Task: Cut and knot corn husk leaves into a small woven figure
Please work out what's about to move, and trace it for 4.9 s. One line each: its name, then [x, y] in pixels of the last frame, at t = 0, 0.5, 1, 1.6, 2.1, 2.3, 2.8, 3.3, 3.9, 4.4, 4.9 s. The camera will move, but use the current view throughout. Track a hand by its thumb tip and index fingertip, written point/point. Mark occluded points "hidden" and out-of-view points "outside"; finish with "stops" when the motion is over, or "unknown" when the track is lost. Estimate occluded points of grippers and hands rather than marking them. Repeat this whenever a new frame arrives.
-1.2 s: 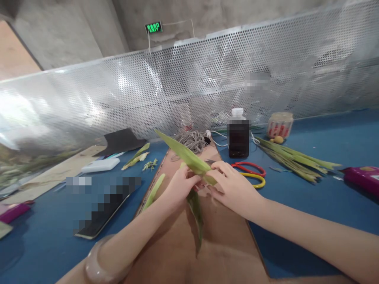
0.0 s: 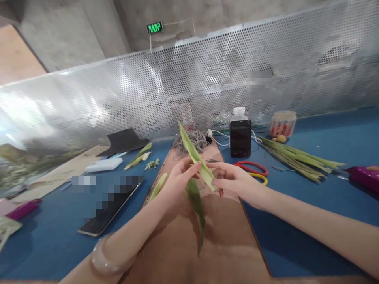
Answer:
long green corn husk leaf: [196, 157] [196, 160] [196, 161] [198, 163] [199, 165] [200, 169] [201, 169] [197, 165] [191, 160] stops
left hand: [200, 163]/[204, 159] [199, 161]/[203, 157] [201, 164]/[203, 158] [205, 166]/[206, 163] [205, 166]/[205, 167] [204, 166]/[206, 167] [205, 166]/[206, 164] [203, 164]/[204, 164] [199, 160]/[197, 157] [200, 161]/[196, 156] [202, 161]/[208, 163]
right hand: [212, 182]/[202, 165] [212, 187]/[202, 163] [213, 187]/[201, 166] [217, 194]/[203, 173] [211, 200]/[202, 172] [210, 204]/[203, 174] [216, 195]/[207, 187] [212, 193]/[210, 180] [220, 171]/[220, 160] [221, 165]/[221, 160] [221, 169]/[219, 160]

